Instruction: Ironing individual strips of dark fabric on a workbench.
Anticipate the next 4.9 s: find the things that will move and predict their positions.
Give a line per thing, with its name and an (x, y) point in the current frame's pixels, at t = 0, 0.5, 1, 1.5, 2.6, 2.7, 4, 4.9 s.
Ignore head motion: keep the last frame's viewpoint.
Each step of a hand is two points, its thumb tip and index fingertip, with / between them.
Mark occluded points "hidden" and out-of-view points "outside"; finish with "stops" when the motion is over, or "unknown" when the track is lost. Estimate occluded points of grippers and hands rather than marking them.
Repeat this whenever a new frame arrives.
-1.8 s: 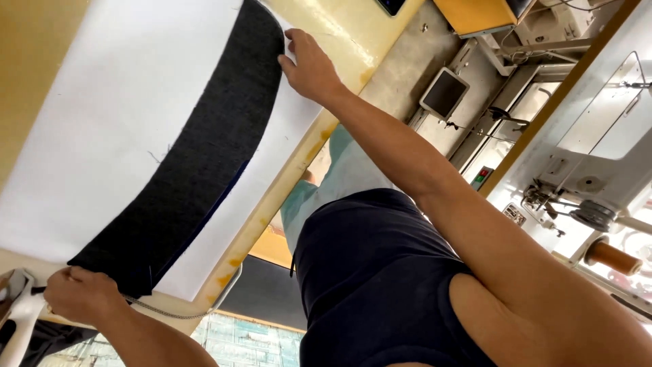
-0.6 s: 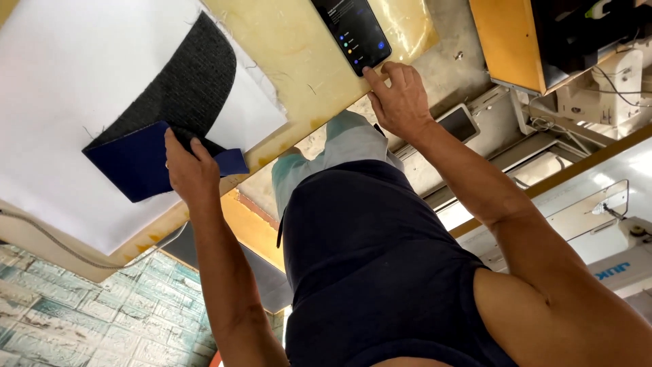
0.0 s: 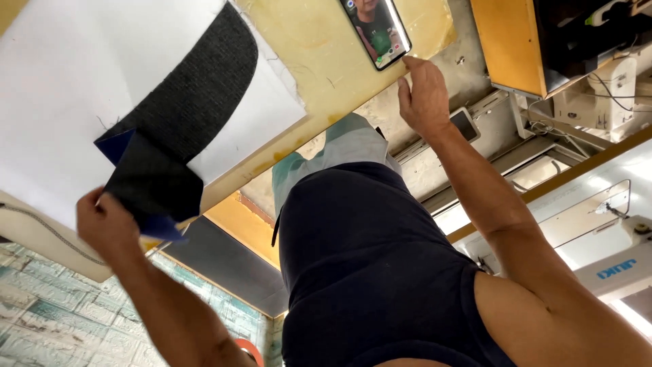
dark curved fabric strip with navy underside: (168, 127) (156, 137) (158, 131) (162, 130) (160, 128) (160, 128) (161, 127) (162, 142)
left hand: (104, 200)/(105, 189) (149, 186)/(142, 173) (188, 164)/(174, 154) (190, 163)/(173, 155) (189, 162)/(174, 157) (189, 161)/(174, 156) (190, 162)/(175, 156) (108, 228)/(108, 227)
right hand: (403, 81)/(404, 61) (382, 78)/(396, 53) (379, 92)/(382, 66) (390, 84)/(397, 55) (392, 76)/(388, 52) (399, 69)/(398, 43) (381, 72)/(372, 47) (267, 116)/(258, 90)

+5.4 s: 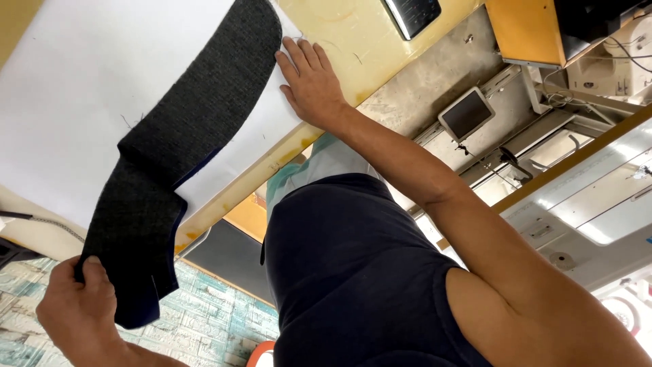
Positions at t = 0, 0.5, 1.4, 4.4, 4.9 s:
dark curved fabric strip with navy underside: (168, 148) (179, 112) (182, 108) hidden hidden
left hand: (89, 257)/(93, 260) (207, 149)/(205, 149) (221, 138)/(216, 149) unknown
right hand: (281, 83)/(278, 51) (380, 29)/outside (427, 4)/outside (268, 98)/(247, 37) (266, 99)/(251, 30)

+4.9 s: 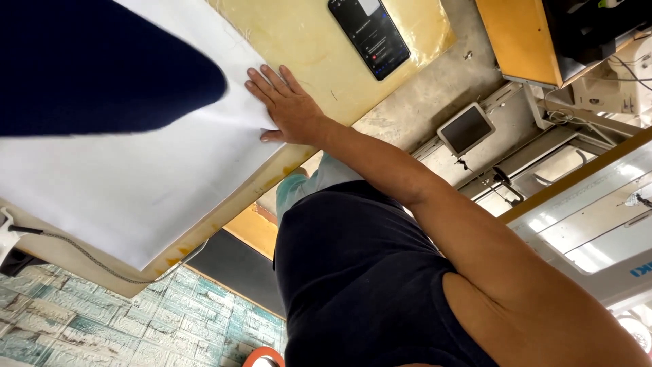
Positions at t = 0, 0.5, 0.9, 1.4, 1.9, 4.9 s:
dark curved fabric strip with navy underside: hidden hidden (160, 124) (164, 119) (163, 117) (267, 124)
white and chrome clothes iron: (5, 232) (5, 232) hidden hidden hidden (25, 228)
right hand: (261, 140)/(248, 83) (307, 88)/(307, 48) (364, 37)/outside (366, 35)/outside (321, 148)/(315, 140) unknown

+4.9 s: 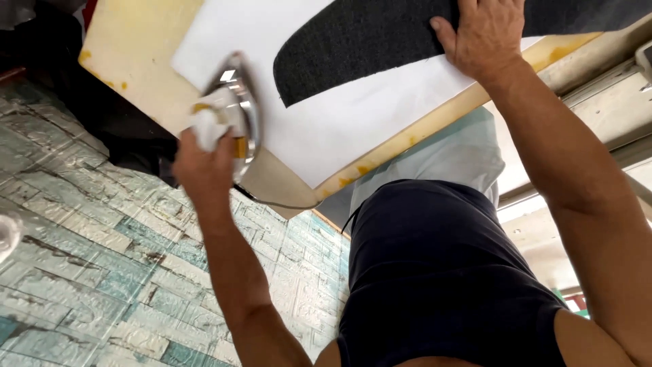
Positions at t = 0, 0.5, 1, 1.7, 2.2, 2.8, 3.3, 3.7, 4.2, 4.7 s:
white and chrome clothes iron: (224, 117) (289, 69) (291, 67) (304, 59) (308, 57) (307, 63) (293, 80) (290, 81) (299, 71) (293, 74)
left hand: (230, 130)/(205, 138) (296, 84)/(263, 91) (299, 83)/(263, 88) (309, 75)/(273, 77) (310, 70)/(275, 79) (308, 70)/(273, 79) (296, 86)/(269, 105) (294, 87)/(263, 99) (300, 78)/(268, 93) (295, 81)/(264, 96)

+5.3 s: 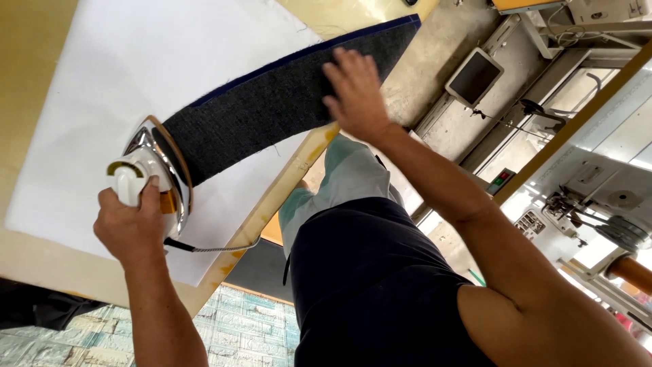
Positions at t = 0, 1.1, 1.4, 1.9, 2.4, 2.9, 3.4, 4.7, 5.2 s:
white and chrome clothes iron: (150, 178) (127, 197) (117, 215) (131, 191) (146, 173) (160, 158) (165, 153) (109, 210) (106, 212)
left hand: (152, 180)/(125, 202) (138, 203)/(112, 223) (121, 220)/(105, 241) (143, 196)/(122, 214) (160, 179)/(135, 197) (177, 163)/(149, 183) (187, 158)/(159, 174) (114, 215)/(87, 232) (115, 215)/(88, 234)
right hand: (328, 94)/(327, 66) (276, 101)/(282, 62) (277, 102)/(284, 63) (276, 102)/(282, 62) (280, 99)/(287, 64) (281, 99)/(285, 64) (287, 98)/(294, 61) unknown

